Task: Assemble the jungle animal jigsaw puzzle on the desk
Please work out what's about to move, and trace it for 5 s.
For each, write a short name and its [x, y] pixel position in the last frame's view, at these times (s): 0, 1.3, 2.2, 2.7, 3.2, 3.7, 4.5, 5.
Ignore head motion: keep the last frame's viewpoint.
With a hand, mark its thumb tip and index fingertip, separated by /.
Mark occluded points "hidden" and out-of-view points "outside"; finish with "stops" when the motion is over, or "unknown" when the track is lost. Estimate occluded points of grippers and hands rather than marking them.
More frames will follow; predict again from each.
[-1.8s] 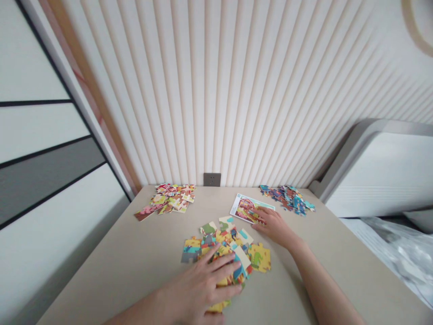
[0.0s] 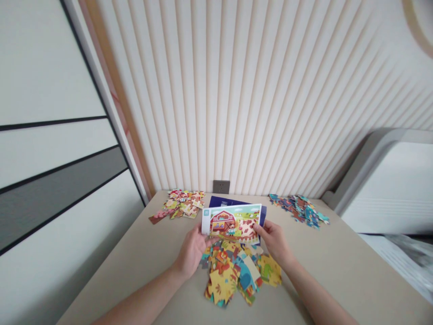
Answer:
stack of puzzle picture cards: [232, 222] [224, 241] [229, 213] [243, 195] [236, 190] stops
left hand: [201, 224]/[212, 221] [200, 223]/[203, 220] [209, 225]/[209, 230] [210, 225]/[206, 209] [212, 230]/[215, 217] [213, 231]/[216, 224] [218, 244]/[221, 236] [215, 243]/[218, 228]
right hand: [254, 225]/[251, 228] [255, 240]/[247, 222] [251, 229]/[249, 224] [259, 206]/[257, 211] [250, 196]/[252, 201] [253, 197]/[255, 198] [247, 238]/[246, 233] [242, 247]/[240, 236]

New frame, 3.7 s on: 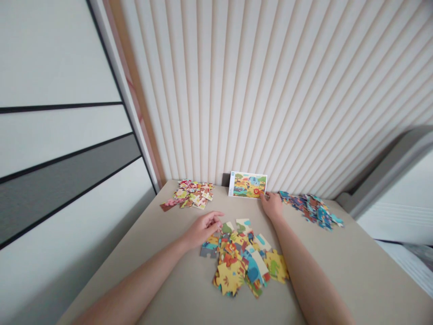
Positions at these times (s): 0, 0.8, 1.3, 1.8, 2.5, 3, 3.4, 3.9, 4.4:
pile of jungle puzzle pieces: [241, 257] [244, 267] [246, 270] stops
green and cream treetop piece: [227, 227] [227, 227] [226, 228] [225, 227] [224, 216] [261, 227] [275, 226] [276, 224] hidden
cream piece with green and blue patches: [244, 225] [244, 225] [244, 225] [241, 226] [250, 224] [270, 226] [281, 229] [282, 228] hidden
cream piece with blue cloud: [261, 243] [261, 243] [261, 243] [261, 243] [261, 243] [261, 243] [261, 243] [267, 246] [279, 228]
left hand: [222, 224]/[225, 217] [226, 237]/[229, 229] [223, 236]/[227, 221] [223, 226]/[222, 221] [222, 220]/[221, 222] [233, 248]/[242, 236] [238, 277]/[251, 252] [236, 271]/[250, 251] [236, 271]/[250, 251]
right hand: [262, 194]/[264, 195] [255, 235]/[253, 229] [250, 243]/[248, 232] [245, 227]/[244, 214] [258, 226]/[254, 221] [270, 226]/[269, 232] [274, 240]/[272, 220] [266, 254]/[265, 239] [284, 225]/[280, 219]

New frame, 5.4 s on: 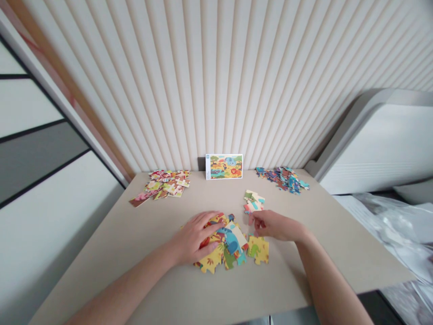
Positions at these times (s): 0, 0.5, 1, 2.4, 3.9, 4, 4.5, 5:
yellow piece with green plant: [258, 250] [258, 249] [248, 208] [223, 210] [251, 200] [254, 198] hidden hidden
blue and cream elephant piece: [235, 237] [235, 237] [235, 237] [235, 237] [235, 237] [235, 237] [248, 207] [251, 206]
left hand: [215, 244]/[227, 226] [215, 244]/[227, 226] [212, 233]/[221, 216] [212, 226]/[215, 213] [214, 242]/[224, 225] [213, 240]/[223, 225] [212, 236]/[221, 227] [210, 234]/[218, 227]
right hand: [257, 236]/[252, 228] [259, 250]/[252, 235] [249, 205]/[249, 200] [227, 214]/[229, 209] [250, 206]/[249, 207] [240, 223]/[240, 221] [251, 204]/[253, 203] [238, 244]/[240, 233]

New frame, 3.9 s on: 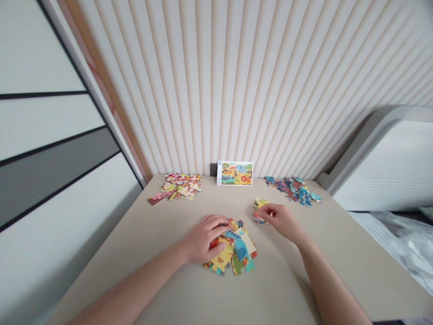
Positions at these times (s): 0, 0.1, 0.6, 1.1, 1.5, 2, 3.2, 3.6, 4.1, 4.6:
blue and cream elephant piece: [244, 245] [244, 245] [258, 214] [261, 214] hidden hidden hidden hidden hidden hidden
cream, teal and green piece: hidden hidden [242, 240] [241, 242] [258, 208] [263, 208] [263, 208] [263, 208] hidden hidden
yellow piece with red lion mane: hidden hidden hidden hidden [245, 252] [244, 252] [217, 214] [215, 212] [209, 208] [213, 212]
green and turquoise piece: [242, 265] [242, 265] [242, 265] [242, 265] [242, 265] [242, 265] [241, 256] [250, 238] [263, 213] [263, 213]
yellow piece with orange leaves: [221, 258] [221, 258] [221, 258] [221, 258] [221, 258] [221, 258] [221, 258] [221, 258] [221, 258] [225, 231]
left hand: [224, 246]/[234, 230] [223, 244]/[233, 231] [222, 240]/[231, 232] [220, 239]/[228, 232] [218, 238]/[226, 233] [219, 238]/[226, 233] [212, 212]/[212, 212] [211, 211]/[212, 210] [206, 206]/[206, 205] [209, 210]/[211, 209]
right hand: [260, 214]/[259, 215] [250, 230]/[250, 228] [261, 212]/[263, 212] [247, 251]/[249, 240] [263, 211]/[264, 207] [248, 257]/[248, 242] [248, 273]/[244, 248] [255, 234]/[255, 232] [233, 240]/[230, 224] [236, 228]/[238, 227]

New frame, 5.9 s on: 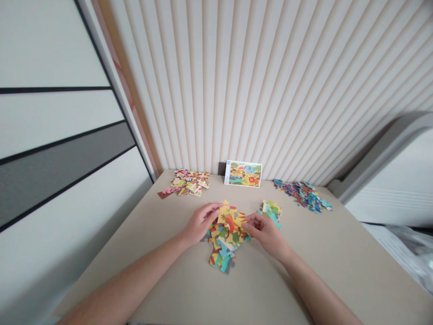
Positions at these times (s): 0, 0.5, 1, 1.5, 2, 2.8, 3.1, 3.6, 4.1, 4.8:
yellow piece with red lion mane: [226, 217] [216, 204] [220, 215] [218, 208] [218, 208] [220, 209] [212, 207] [186, 222] [182, 225] hidden
yellow piece with orange leaves: [232, 219] [222, 204] [227, 213] [224, 210] [224, 210] [225, 212] [216, 208] [190, 223] [185, 225] hidden
yellow piece with red stripes: [239, 219] [225, 203] [232, 214] [228, 211] [229, 212] [267, 214] [272, 214] hidden hidden hidden
green and yellow striped piece: [233, 237] [233, 237] [237, 228] [271, 210] [270, 213] hidden hidden hidden hidden hidden
green tree piece: hidden hidden [230, 238] [230, 238] [230, 238] [230, 238] [231, 239] [256, 221] [270, 219] [270, 219]
light blue and yellow piece: hidden hidden hidden hidden hidden hidden hidden [228, 246] [226, 245] [187, 223]
left hand: [219, 212]/[223, 207] [217, 208]/[217, 198] [221, 215]/[225, 215] [219, 212]/[218, 203] [219, 212]/[218, 204] [221, 215]/[221, 207] [210, 206]/[210, 199] [183, 217]/[185, 210] [228, 260]/[228, 236] [184, 220]/[184, 211]
right hand: [243, 224]/[245, 226] [238, 241]/[236, 223] [244, 224]/[244, 225] [276, 204]/[275, 205] [270, 209]/[270, 203] [271, 208]/[273, 205] [242, 229]/[240, 221] [259, 213]/[258, 210] [240, 236]/[235, 223] [235, 245]/[231, 229]

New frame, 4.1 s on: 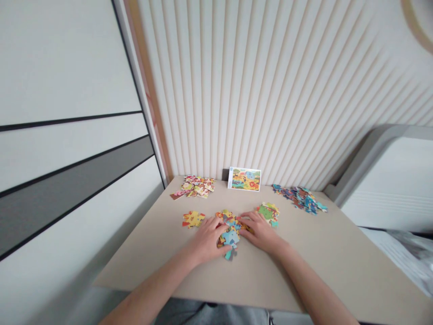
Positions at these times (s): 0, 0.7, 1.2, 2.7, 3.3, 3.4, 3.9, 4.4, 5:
light blue and yellow piece: [230, 237] [197, 219] [195, 220] hidden hidden hidden hidden hidden hidden
light blue and yellow piece: hidden [233, 228] [240, 220] [197, 218] hidden hidden hidden hidden hidden
turquoise and yellow pond piece: [226, 251] [226, 251] [226, 251] [226, 251] [228, 243] [237, 229] [264, 216] stops
lime green and yellow piece: hidden hidden hidden hidden [207, 216] [204, 218] [212, 223] [210, 217] [198, 217]
orange and yellow piece: hidden hidden hidden hidden hidden [227, 245] [227, 245] [227, 251] [235, 239]
left hand: [231, 251]/[232, 230] [193, 216]/[193, 209] [227, 238]/[226, 212] [216, 227]/[222, 228] [201, 217]/[206, 215] [201, 216]/[205, 215] [213, 227]/[214, 217] [207, 222]/[212, 215] [194, 217]/[196, 210]
right hand: [242, 230]/[238, 220] [237, 237]/[235, 224] [245, 219]/[244, 218] [235, 251]/[235, 243] [237, 244]/[234, 238] [246, 226]/[244, 225] [258, 216]/[255, 211] [234, 260]/[228, 249] [241, 245]/[232, 232]

